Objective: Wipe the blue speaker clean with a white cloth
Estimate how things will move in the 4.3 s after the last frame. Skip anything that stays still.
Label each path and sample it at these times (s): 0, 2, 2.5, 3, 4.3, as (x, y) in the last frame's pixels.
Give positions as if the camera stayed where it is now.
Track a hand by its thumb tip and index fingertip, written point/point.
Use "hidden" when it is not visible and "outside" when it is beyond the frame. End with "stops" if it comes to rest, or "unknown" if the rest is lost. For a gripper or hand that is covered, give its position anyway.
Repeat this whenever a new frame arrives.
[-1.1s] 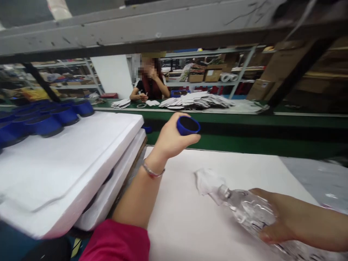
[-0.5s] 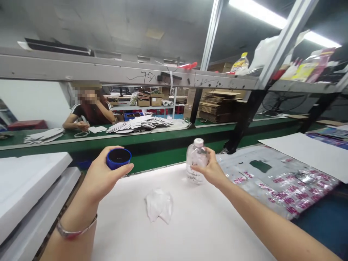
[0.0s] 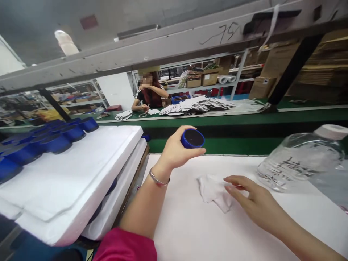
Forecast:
blue round speaker: (193, 140) (204, 150) (199, 137) (205, 137) (206, 142)
white cloth: (214, 191) (215, 142) (220, 139) (225, 137) (231, 136)
left hand: (206, 151)/(196, 131) (217, 161)/(208, 142) (200, 137)/(195, 128) (209, 134)/(202, 129) (202, 135)/(208, 131)
right hand: (226, 185)/(224, 180) (214, 147)/(206, 142) unknown

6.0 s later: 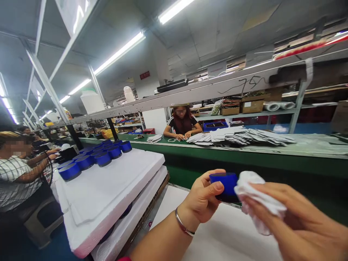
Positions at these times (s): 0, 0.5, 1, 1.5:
blue round speaker: (225, 187) (220, 182) (223, 188) (227, 183)
white cloth: (258, 199) (253, 197) (248, 196) (263, 192)
left hand: (226, 183)/(224, 171) (215, 174)/(222, 168) (215, 174)/(228, 174) (211, 164)/(230, 177)
right hand: (243, 198)/(236, 188) (238, 187)/(237, 189) (238, 190)/(237, 190) (252, 182)/(252, 178)

